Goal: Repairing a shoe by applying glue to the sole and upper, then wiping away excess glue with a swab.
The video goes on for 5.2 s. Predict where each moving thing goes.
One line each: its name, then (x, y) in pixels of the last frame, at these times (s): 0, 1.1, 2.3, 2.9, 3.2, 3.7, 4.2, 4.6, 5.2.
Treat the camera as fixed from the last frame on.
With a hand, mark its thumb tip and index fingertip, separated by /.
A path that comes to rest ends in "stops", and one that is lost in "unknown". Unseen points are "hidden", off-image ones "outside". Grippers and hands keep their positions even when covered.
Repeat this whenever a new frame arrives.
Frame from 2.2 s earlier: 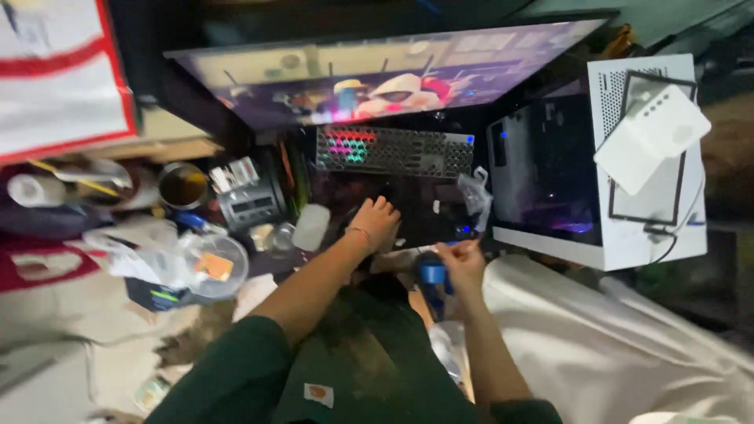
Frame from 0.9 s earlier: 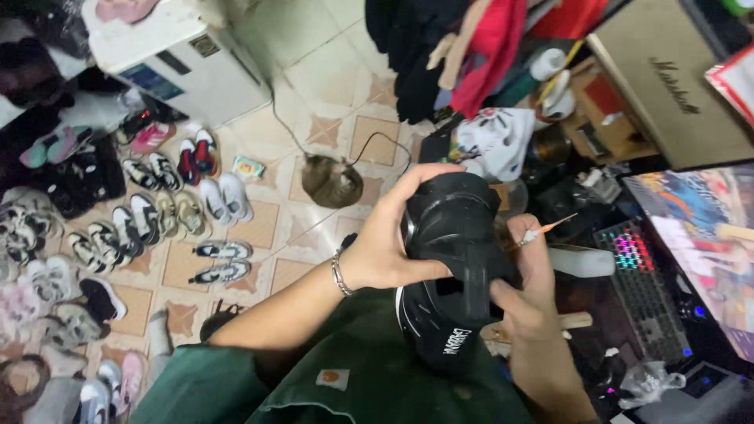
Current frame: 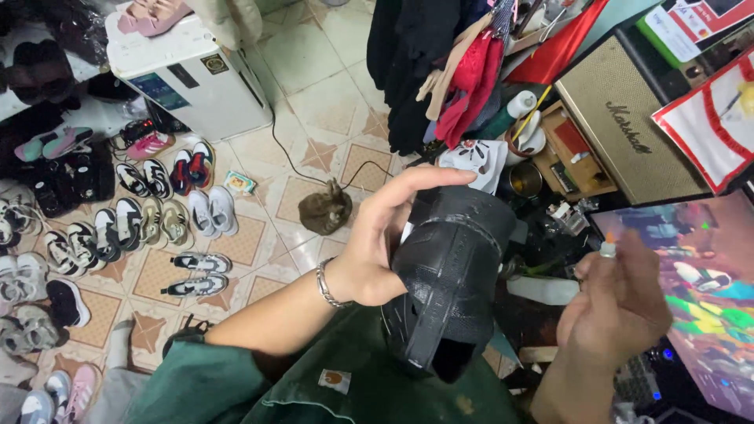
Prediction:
black sneaker: (448, 280) (472, 318) (471, 315) (440, 284) (437, 286) stops
small glue tube: (607, 251) (648, 331) (646, 367) (605, 331) (577, 333) (556, 330) (550, 337) (551, 339) (552, 343)
orange glue nozzle: (610, 237) (567, 311) (563, 328) (539, 302) (519, 296) (504, 291) (503, 296) stops
left hand: (430, 269)/(462, 181) (469, 309)/(467, 211) (479, 314)/(481, 243) (452, 281)/(444, 210) (446, 272)/(436, 209) (434, 275)/(429, 208) (440, 272)/(429, 207) (440, 273)/(430, 208) (445, 277)/(435, 210)
right hand: (601, 255)/(631, 236) (633, 341)/(656, 318) (602, 324)/(648, 343) (587, 294)/(630, 320) (572, 327)/(597, 338) (549, 330)/(571, 335) (542, 344)/(563, 345) stops

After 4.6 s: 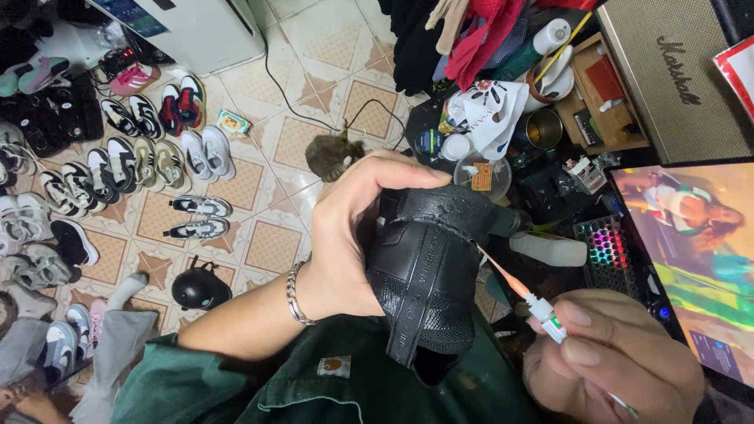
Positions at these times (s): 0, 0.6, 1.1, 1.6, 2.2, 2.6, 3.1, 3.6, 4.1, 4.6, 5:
black sneaker: (430, 278) (432, 282) (435, 281) (429, 243) (351, 292) (324, 350) (310, 346) (292, 340) (268, 336) (247, 331) (254, 327)
small glue tube: (563, 334) (563, 338) (563, 337) (582, 251) (450, 210) (441, 222) (431, 235) (410, 221) (394, 221) (385, 220) (399, 228)
orange glue nozzle: (514, 283) (515, 285) (517, 284) (576, 222) (458, 179) (447, 191) (431, 215) (406, 210) (381, 208) (353, 178) (371, 185)
left hand: (442, 268)/(434, 183) (447, 274)/(440, 187) (451, 268)/(442, 184) (451, 227)/(441, 145) (276, 91)/(363, 175) (436, 202)/(451, 178) (434, 231)/(443, 220) (418, 238)/(418, 197) (394, 236)/(389, 168) (364, 201)/(369, 144) (374, 207)/(388, 167)
right hand: (553, 344)/(579, 347) (549, 342)/(578, 349) (554, 342)/(579, 351) (577, 255)/(569, 265) (464, 205)/(453, 184) (449, 217)/(443, 197) (438, 222)/(446, 203) (409, 225)/(429, 209) (389, 224)/(406, 205) (386, 227)/(399, 211) (399, 232)/(413, 220)

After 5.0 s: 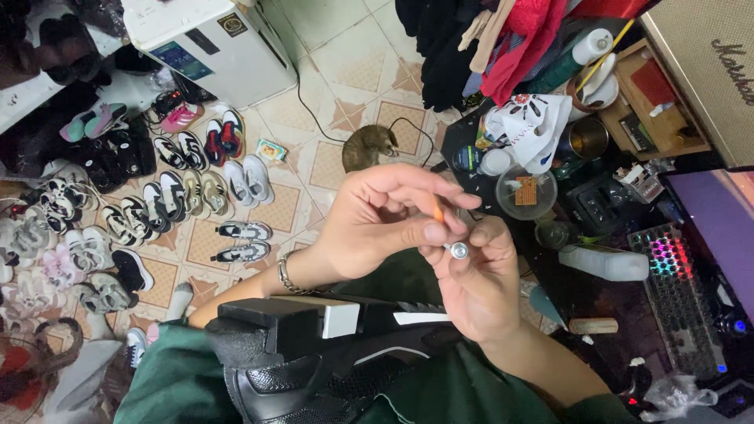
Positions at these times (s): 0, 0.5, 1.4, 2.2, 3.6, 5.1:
black sneaker: (336, 357) (344, 348) (454, 322) (465, 321) (385, 359) (358, 370)
small glue tube: (458, 251) (449, 248) (499, 265) (478, 283) (508, 247) (471, 250)
orange glue nozzle: (437, 213) (427, 213) (470, 211) (425, 220) (454, 222) (434, 228)
wooden toothpick: hidden hidden hidden hidden (574, 249) (526, 251)
left hand: (441, 234)/(454, 195) (435, 235)/(444, 217) (508, 276)/(469, 229) (475, 293)/(425, 251) (501, 252)/(443, 240) (478, 256)/(427, 245)
right hand: (459, 255)/(472, 242) (443, 258)/(464, 235) (490, 275)/(510, 255) (527, 186)/(527, 186) (543, 247)/(557, 243) (497, 244)/(496, 247)

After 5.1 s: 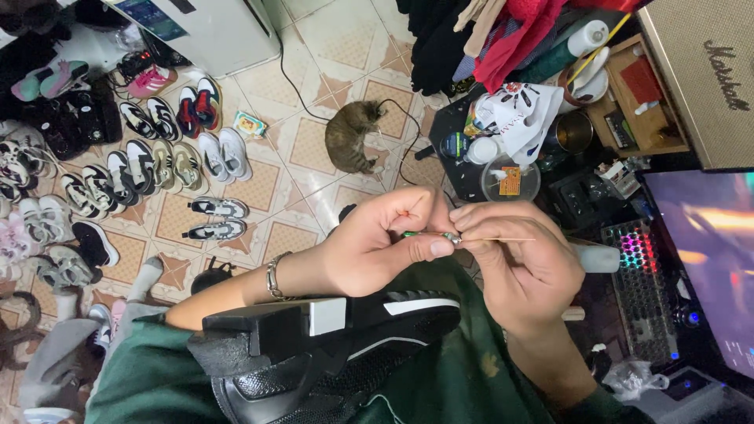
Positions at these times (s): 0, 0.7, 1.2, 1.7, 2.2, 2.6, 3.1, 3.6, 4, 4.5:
black sneaker: (320, 356) (321, 354) (326, 351) (325, 348) (323, 347) (324, 346) (337, 348) (331, 358) (335, 353) (338, 344)
small glue tube: (443, 238) (443, 240) (450, 241) (452, 240) (458, 240) (456, 234) (456, 221) (433, 219) (437, 220) (445, 220)
orange glue nozzle: (406, 213) (409, 211) (414, 212) (415, 211) (410, 208) (402, 192) (409, 173) (420, 193) (444, 201) (448, 191)
left hand: (449, 244)/(398, 231) (452, 243)/(402, 230) (456, 243)/(404, 230) (457, 243)/(405, 229) (454, 244)/(401, 230) (455, 237)/(397, 218) (418, 192)/(419, 207) (428, 205)/(430, 219) (441, 208)/(475, 198) (447, 207)/(456, 194)
right hand: (469, 233)/(468, 235) (463, 233)/(463, 238) (488, 237)/(490, 235) (472, 239)/(475, 241) (550, 215)/(554, 218) (524, 200)/(561, 174) (451, 229)/(464, 212) (429, 226)/(438, 209) (431, 229)/(439, 214) (438, 231)/(448, 216)

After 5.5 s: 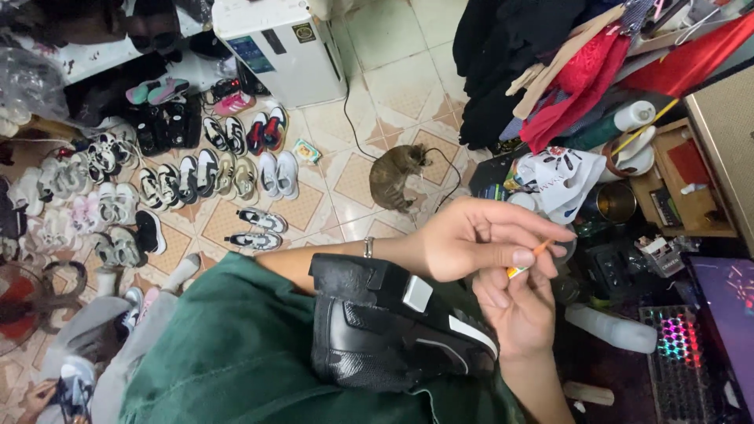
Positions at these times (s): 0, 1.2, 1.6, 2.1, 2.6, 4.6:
black sneaker: (395, 327) (408, 349) (443, 354) (481, 365) (462, 373) hidden
small glue tube: (517, 269) (489, 273) (514, 295) (552, 308) (529, 299) outside
orange glue nozzle: (541, 249) (497, 260) (536, 278) (580, 291) (545, 286) outside
left hand: (529, 260)/(567, 231) (500, 293)/(523, 253) (548, 294)/(572, 275) (598, 310)/(603, 302) (563, 318)/(582, 297) unknown
right hand: (517, 269)/(515, 253) (486, 283)/(471, 278) (520, 299)/(503, 287) (561, 310)/(535, 298) (530, 300)/(511, 292) outside

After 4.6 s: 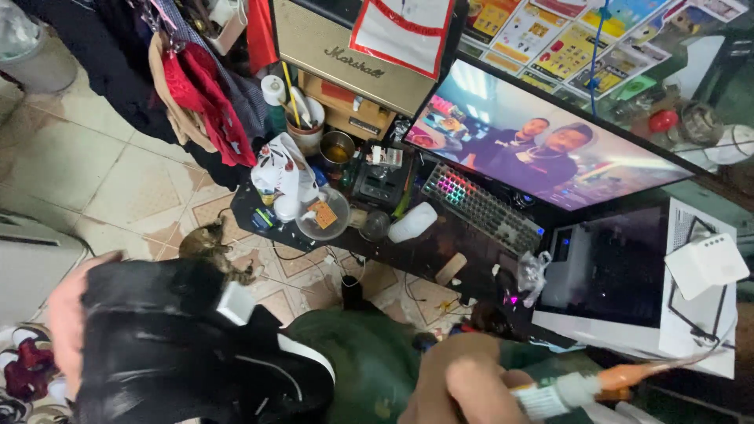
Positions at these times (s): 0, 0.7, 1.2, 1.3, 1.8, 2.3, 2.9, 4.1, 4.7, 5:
black sneaker: hidden (252, 339) (215, 365) (204, 369) (178, 389) (180, 397) (185, 400) (204, 397) (194, 406) (221, 395)
small glue tube: (551, 397) (396, 234) (384, 257) (382, 270) (358, 304) (358, 321) (371, 327) (355, 249) (286, 231) (268, 255)
orange glue nozzle: (630, 373) (378, 216) (345, 259) (336, 276) (300, 301) (299, 312) (309, 315) (345, 227) (268, 195) (255, 228)
right hand: (462, 319)/(469, 345) (407, 249)/(399, 226) (383, 262)/(379, 247) (377, 270)/(378, 259) (349, 310)/(357, 289) (348, 323)/(354, 307) (359, 335)/(363, 314) (368, 249)/(371, 235) (311, 264)/(279, 235) (290, 299)/(264, 277)

